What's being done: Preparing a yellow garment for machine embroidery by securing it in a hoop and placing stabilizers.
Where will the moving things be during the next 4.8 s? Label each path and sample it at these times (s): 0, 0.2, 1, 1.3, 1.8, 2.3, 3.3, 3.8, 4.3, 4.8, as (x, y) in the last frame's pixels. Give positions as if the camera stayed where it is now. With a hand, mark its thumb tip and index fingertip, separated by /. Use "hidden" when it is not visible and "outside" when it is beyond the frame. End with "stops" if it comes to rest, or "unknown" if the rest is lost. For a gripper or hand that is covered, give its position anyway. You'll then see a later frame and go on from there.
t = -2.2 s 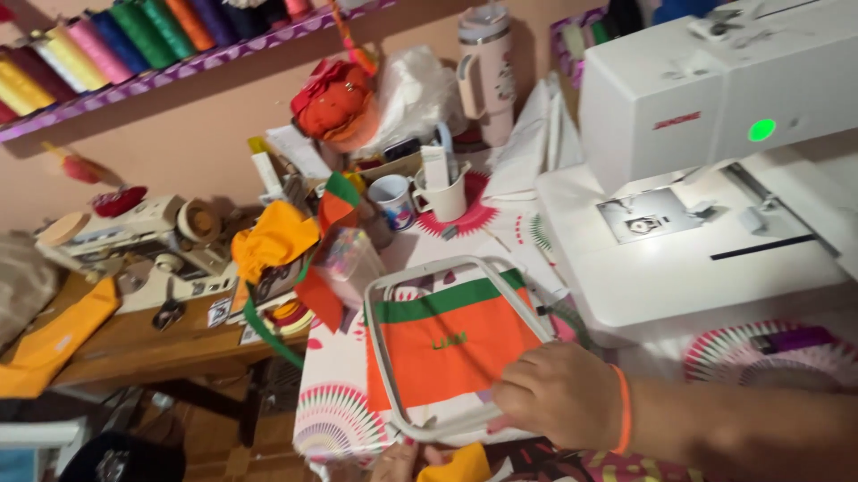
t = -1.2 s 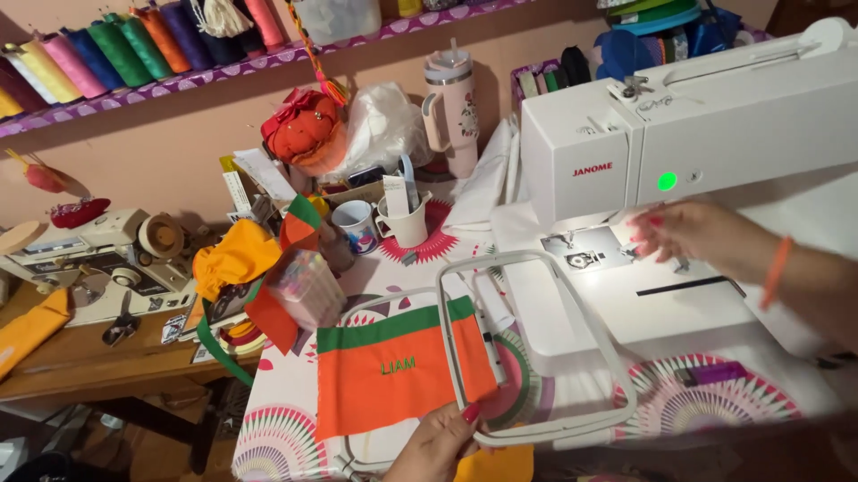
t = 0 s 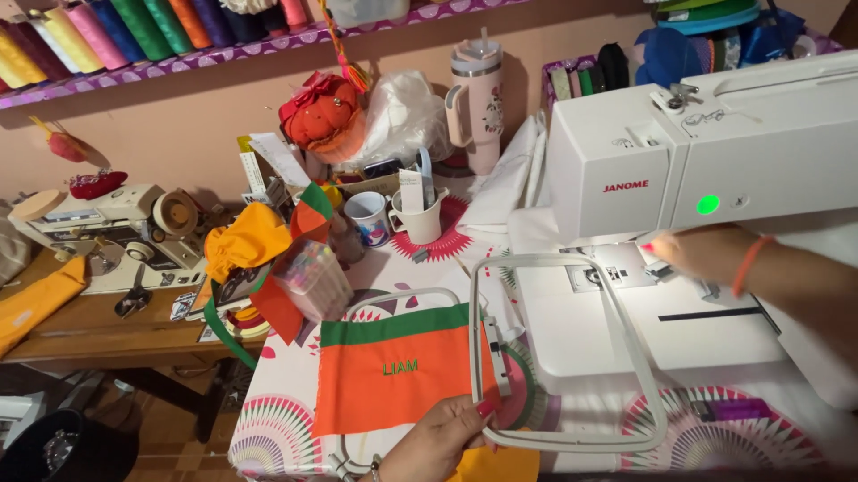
grey inner hoop frame: (563, 351) (567, 344) (587, 287) (603, 280) (608, 280) (626, 282) (611, 280) stops
orange and green fabric embroidered LIAM: (399, 368) (399, 368) (399, 368) (399, 368) (399, 368) (399, 368) (399, 368) (404, 368) (353, 416) (359, 455)
yellow garment with green ties: (496, 466) (500, 462) (496, 447) (498, 450) (498, 451) (500, 469) outside outside outside outside
left hand: (491, 399)/(494, 434) (492, 399)/(502, 431) (527, 359)/(521, 374) (573, 340)/(548, 378) (575, 342)/(541, 356) (602, 361)/(548, 356) outside/(377, 451) (372, 481)/(377, 439) outside/(379, 456) (352, 463)/(364, 457)
right hand: (668, 244)/(657, 256) (686, 280)/(653, 268) (727, 295)/(705, 296) (723, 295)/(702, 300) (744, 302)/(692, 280) (699, 289)/(665, 283) (455, 411)/(447, 411) (415, 320)/(427, 305) (390, 446)/(387, 441) outside

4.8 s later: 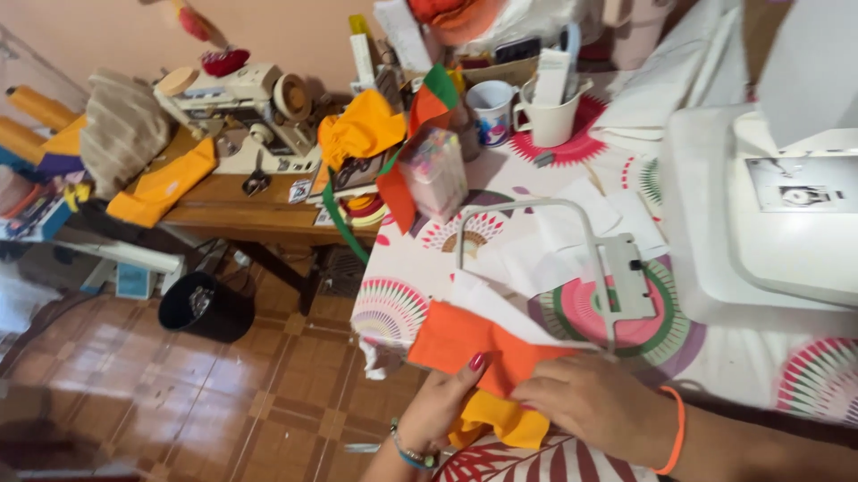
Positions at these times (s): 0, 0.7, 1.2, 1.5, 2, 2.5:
orange and green fabric embroidered LIAM: (489, 351) (494, 310) (495, 314) (526, 295) stops
yellow garment with green ties: (499, 422) (443, 362) (439, 361) (479, 410) (541, 399) (611, 381)
left hand: (480, 357)/(486, 354) (437, 320)/(412, 291) (435, 348)/(417, 343) (485, 423)/(478, 419) (539, 445)/(511, 436) (472, 403)/(471, 388)
right hand: (528, 401)/(516, 394) (532, 377)/(524, 334) (570, 321)/(560, 317) (536, 402)/(516, 317) (602, 398)/(586, 390) (752, 335)/(739, 327)

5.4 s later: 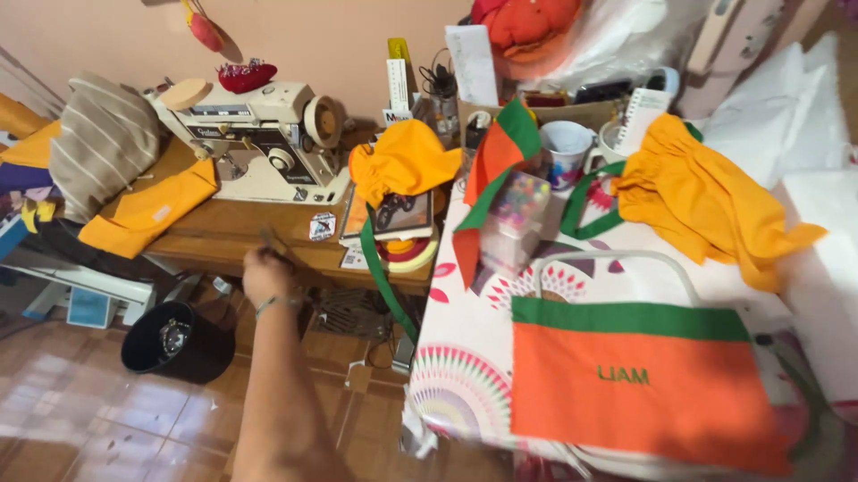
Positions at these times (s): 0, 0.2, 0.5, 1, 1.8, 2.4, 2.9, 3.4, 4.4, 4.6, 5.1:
orange and green fabric embroidered LIAM: (637, 378) (637, 378) (637, 378) (639, 381) (683, 382) (697, 398) (695, 402) (706, 385) (680, 344) stops
black-handled scissors: (275, 248) (263, 337) outside outside outside outside (770, 366) outside outside outside (775, 459)
white stabilizer strip: hidden hidden hidden hidden (620, 438) (620, 438) (623, 435) (626, 419) (642, 398) (642, 399) (647, 403)
left hand: (268, 257)/(265, 257) (279, 367)/(258, 349) outside (564, 379)/(531, 388) (644, 401)/(604, 338) (666, 398)/(627, 350) (661, 393)/(640, 333) (659, 397)/(645, 356) (673, 368)/(691, 332) (676, 377)/(686, 344) (670, 392)/(690, 353)

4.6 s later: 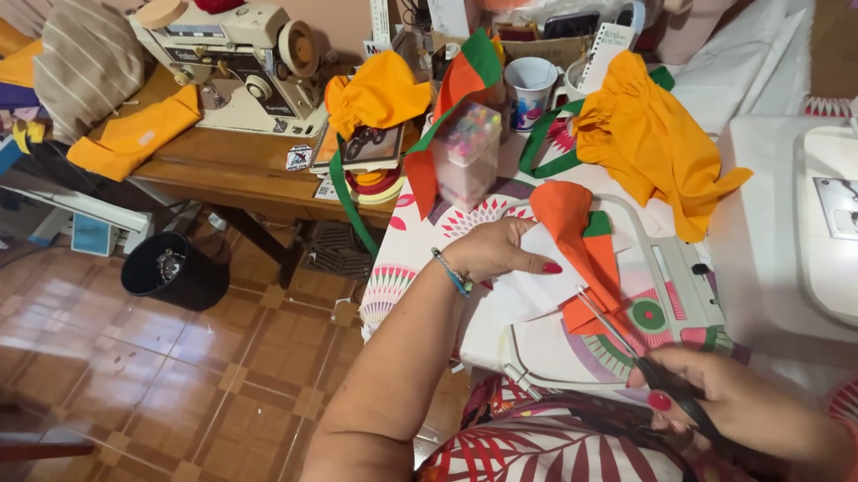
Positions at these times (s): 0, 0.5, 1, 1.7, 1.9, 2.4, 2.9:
orange and green fabric embroidered LIAM: (583, 257) (585, 257) (584, 256) (581, 249) (581, 250) (581, 247) (575, 240)
black-handled scissors: (643, 364) (624, 335) (620, 333) (599, 313) (599, 310) (590, 300) (582, 296)
white stabilizer strip: (528, 288) (535, 293) (534, 293) (534, 295) (535, 295) (536, 299) (537, 305)
left hand: (557, 270)/(572, 247) (554, 285)/(577, 257) (554, 284)/(572, 258) (551, 287)/(574, 261) (550, 287)/(577, 255) (550, 293)/(577, 267) (550, 302)/(574, 283)
right hand: (668, 418)/(629, 383) (637, 377)/(604, 351) (639, 379)/(603, 350) (612, 354)/(586, 329) (620, 349)/(583, 323) (600, 339)/(588, 330) (594, 327)/(582, 325)

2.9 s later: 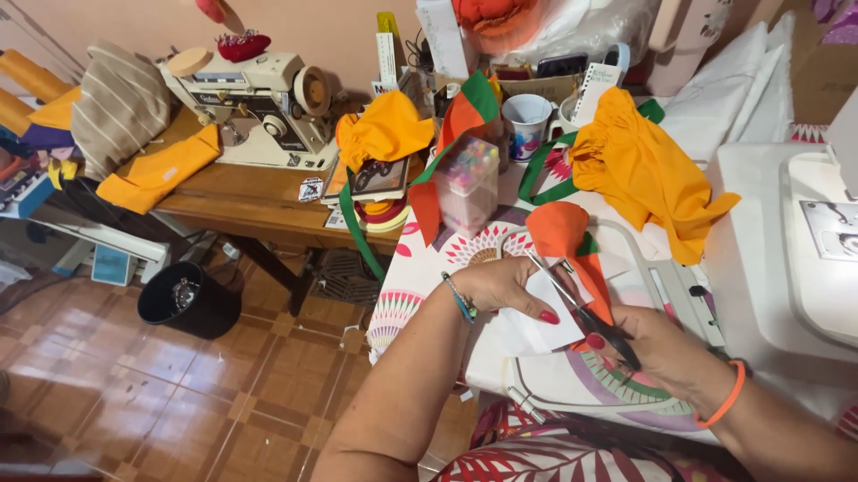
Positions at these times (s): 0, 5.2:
orange and green fabric embroidered LIAM: (574, 261) (383, 168)
white stabilizer strip: (539, 324) (560, 298)
left hand: (552, 321)/(575, 303) (362, 161)/(348, 160)

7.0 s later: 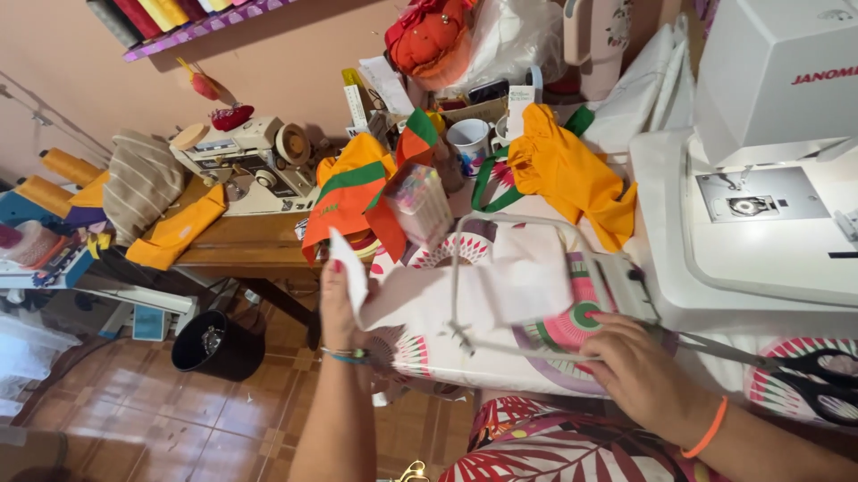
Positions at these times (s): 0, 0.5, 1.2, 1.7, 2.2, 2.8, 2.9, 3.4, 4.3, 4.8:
white stabilizer strip: (436, 288) (296, 276) (479, 286) (476, 289) (509, 287) stops
clear box of colored markers: (421, 205) (421, 205) (421, 205) (421, 205) (418, 204) (388, 242) (392, 253) (389, 256) stops
plain orange fabric with green trim: (402, 167) (402, 167) (402, 167) (402, 167) (402, 169) (408, 164) (409, 163) (437, 203) stops
left hand: (339, 266)/(343, 256) (264, 204)/(260, 209) (564, 259)/(562, 260) (566, 263)/(561, 253) (432, 240)/(402, 230) (419, 269)/(382, 257) (417, 280)/(380, 272) (415, 285)/(378, 281) (510, 347)/(477, 293) (499, 340)/(469, 285)
right hand: (586, 366)/(587, 357) (569, 387)/(568, 378) (581, 358)/(584, 305) (579, 346)/(592, 296) (584, 344)/(593, 296) (585, 345)/(592, 297) (586, 345)/(592, 297) (586, 341)/(592, 293) (580, 340)/(591, 295) (576, 347)/(592, 297)

